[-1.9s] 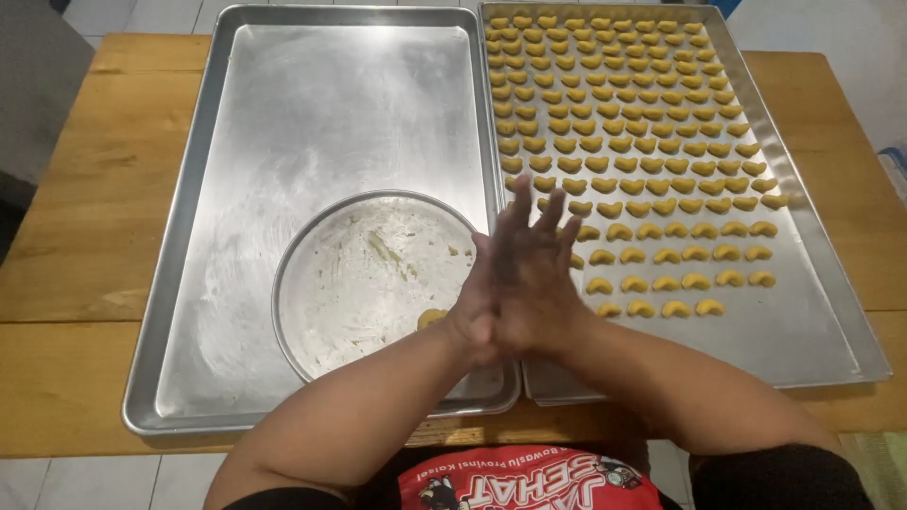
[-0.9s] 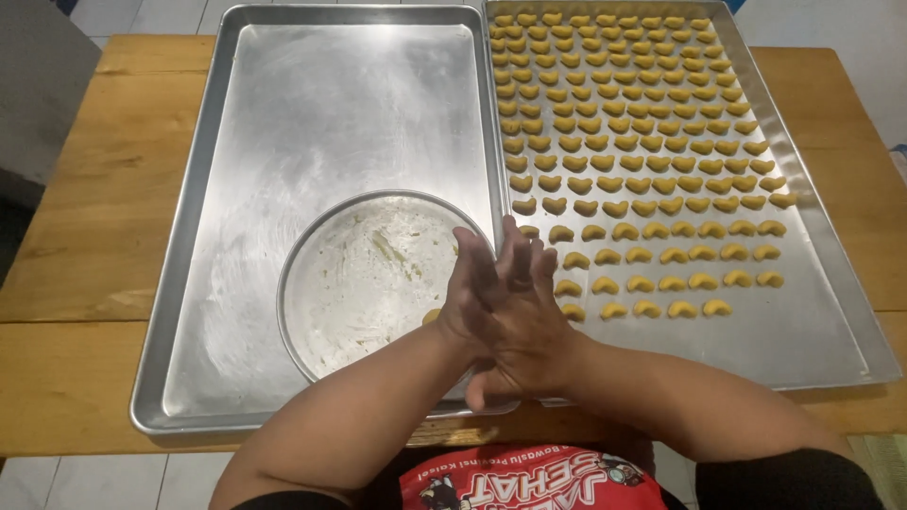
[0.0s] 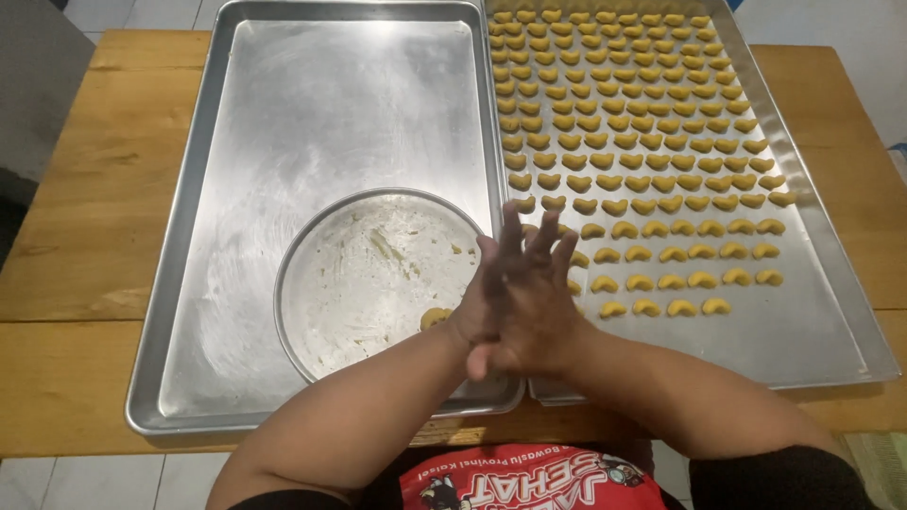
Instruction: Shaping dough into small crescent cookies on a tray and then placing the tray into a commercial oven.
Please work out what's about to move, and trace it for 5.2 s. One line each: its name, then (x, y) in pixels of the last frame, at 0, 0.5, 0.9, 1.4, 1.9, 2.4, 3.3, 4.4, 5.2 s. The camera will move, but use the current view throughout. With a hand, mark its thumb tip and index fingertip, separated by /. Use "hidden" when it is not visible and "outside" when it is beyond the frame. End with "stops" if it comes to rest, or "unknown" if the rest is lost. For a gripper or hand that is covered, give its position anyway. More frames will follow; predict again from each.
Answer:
small yellow dough piece: hidden hidden hidden hidden hidden hidden hidden (524, 297) (661, 331)
left hand: (461, 396)/(485, 244) (454, 391)/(467, 268) (455, 368)/(467, 241) (444, 225)/(541, 216) (438, 272)/(530, 250) (450, 230)/(540, 244) (460, 239)/(547, 240) (447, 236)/(525, 214) (640, 283)/(624, 252)
right hand: (482, 361)/(499, 236) (481, 364)/(498, 237) (475, 338)/(495, 208) (471, 389)/(478, 242) (466, 423)/(463, 296) (485, 441)/(464, 336) (492, 333)/(526, 219) (526, 320)/(525, 290) (653, 335)/(655, 314)

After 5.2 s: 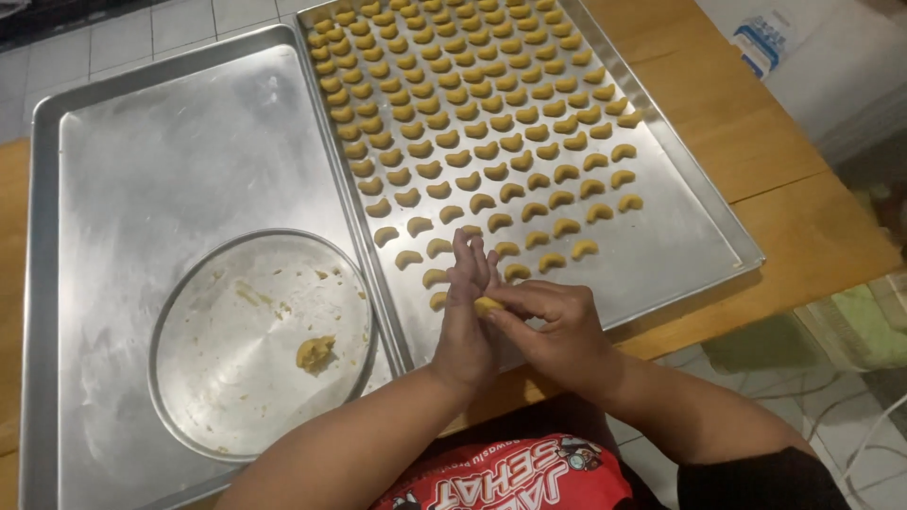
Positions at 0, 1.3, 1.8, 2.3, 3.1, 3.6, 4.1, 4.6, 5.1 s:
small yellow dough piece: (488, 305) (612, 238) stops
small yellow dough piece: hidden hidden hidden hidden (303, 302) (271, 325) hidden hidden hidden
left hand: (447, 265)/(457, 232) (495, 277)/(499, 242) (233, 258)/(256, 223) (229, 256)/(265, 232) (219, 256)/(304, 229) (172, 283)/(276, 247) (173, 291)/(252, 257) (224, 441)/(166, 297) (208, 451)/(154, 311)
right hand: (486, 310)/(477, 289) (625, 214)/(628, 188) (404, 297)/(387, 300) (345, 358)/(317, 360) (319, 301)/(297, 290) (248, 297)/(232, 235) (231, 350)/(196, 235) (239, 405)/(183, 288) (255, 400)/(208, 281)

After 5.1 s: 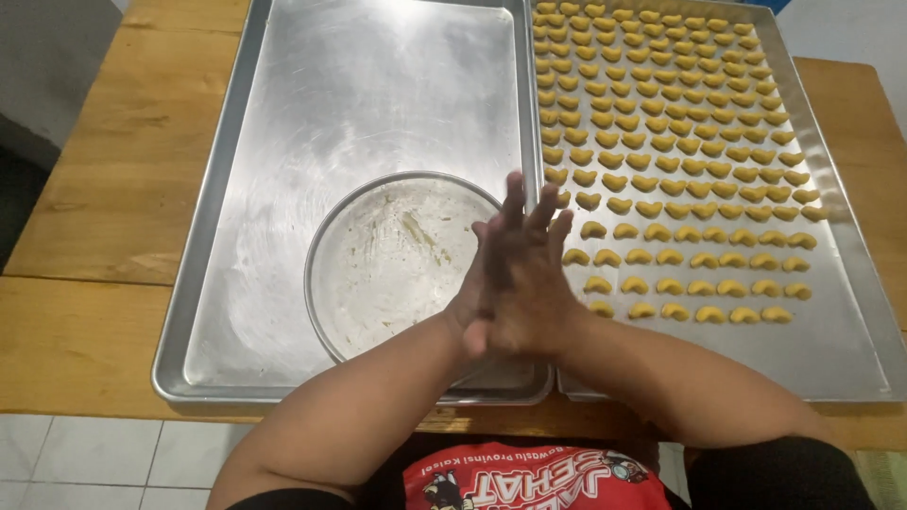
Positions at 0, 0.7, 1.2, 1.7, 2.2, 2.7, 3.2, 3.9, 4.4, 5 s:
left hand: (457, 367)/(488, 223) (427, 211)/(527, 206) (438, 239)/(529, 201) (426, 224)/(550, 193) (438, 208)/(533, 183) (432, 206)/(491, 186) (440, 211)/(496, 190) (454, 238)/(531, 197) (443, 228)/(555, 191) (449, 237)/(519, 203)
right hand: (475, 334)/(498, 211) (503, 304)/(509, 181) (494, 345)/(525, 207) (480, 364)/(510, 226) (483, 385)/(506, 233) (474, 391)/(502, 247) (478, 404)/(506, 256) (536, 259)/(584, 155) (511, 272)/(572, 162) (535, 309)/(539, 282)

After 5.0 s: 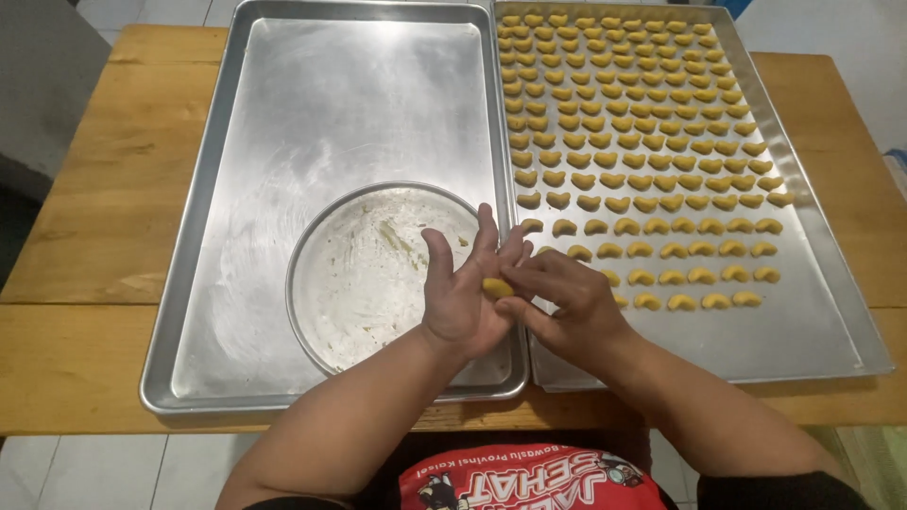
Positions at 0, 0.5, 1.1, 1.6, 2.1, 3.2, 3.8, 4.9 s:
small yellow dough piece: (497, 288) (630, 318) (789, 289) (767, 302) (759, 295) stops
rough lump of yellow dough: hidden (492, 318) (492, 318) (492, 318) (492, 318) hidden (437, 288) hidden
left hand: (410, 236)/(482, 203) (619, 270)/(602, 228) (727, 285)/(703, 270) (749, 307)/(727, 311) (736, 300)/(718, 300) (409, 200)/(430, 192) (416, 201)/(434, 198) (418, 202)/(435, 201)
right hand: (497, 300)/(499, 274) (628, 323)/(626, 306) (784, 294)/(794, 283) (776, 307)/(775, 299) (793, 303)/(794, 281) (449, 323)/(428, 314) (460, 287)/(445, 283) (449, 302)/(443, 292)

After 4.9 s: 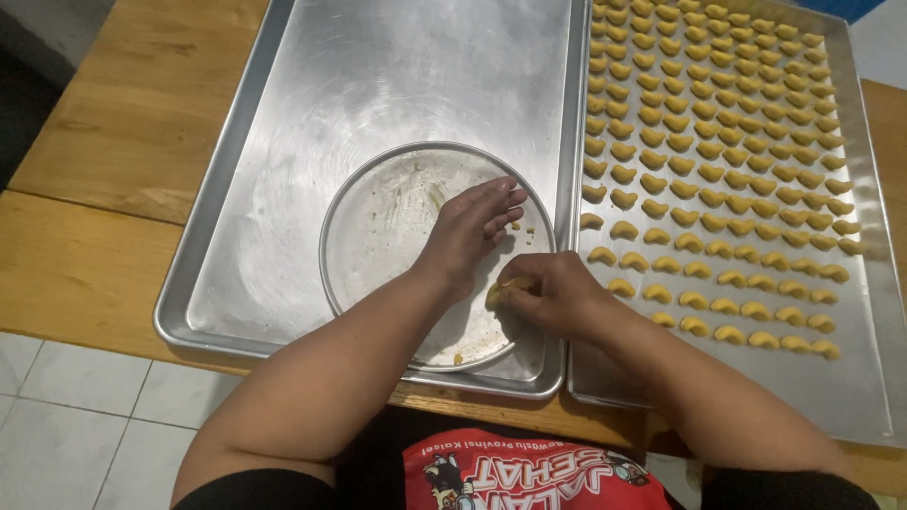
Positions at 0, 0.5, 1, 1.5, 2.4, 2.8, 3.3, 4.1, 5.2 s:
small yellow dough piece: (495, 295) (506, 252) (526, 268) hidden hidden hidden hidden hidden hidden
left hand: (504, 181)/(512, 181) (490, 184)/(544, 195) (466, 196)/(543, 206) (548, 204)/(657, 229) (535, 318)/(608, 193) (471, 202)/(607, 187) (475, 202)/(632, 195) (447, 185)/(522, 171) (510, 220)/(629, 185)
right hand: (504, 293)/(497, 281) (512, 259)/(506, 235) (584, 238)/(557, 162) (536, 311)/(594, 175) (540, 297)/(585, 176) (539, 297)/(608, 166) (533, 300)/(608, 165) (556, 325)/(617, 186) (549, 298)/(637, 172)

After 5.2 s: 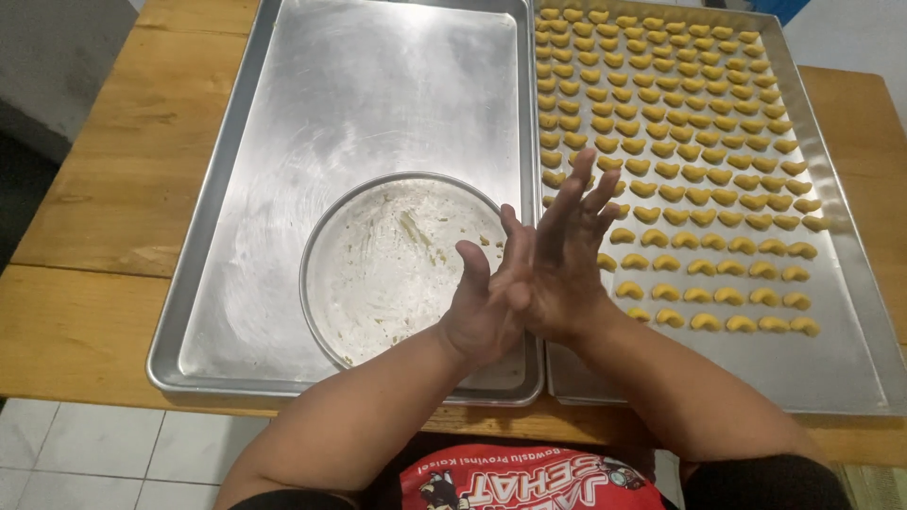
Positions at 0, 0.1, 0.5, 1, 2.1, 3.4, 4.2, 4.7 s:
small yellow dough piece: hidden hidden (518, 291) (516, 286) (769, 309) (818, 301) (811, 291) (811, 291)
left hand: (452, 235)/(552, 192) (456, 235)/(555, 192) (430, 233)/(551, 209) (432, 233)/(513, 199) (722, 293)/(712, 273) (753, 365)/(747, 340) (437, 192)/(445, 173) (452, 193)/(466, 182)
right hand: (506, 305)/(567, 179) (480, 378)/(511, 246) (536, 274)/(597, 151) (516, 297)/(517, 275) (747, 315)/(756, 298) (821, 305)/(832, 284) (516, 298)/(505, 289) (490, 301)/(477, 294)

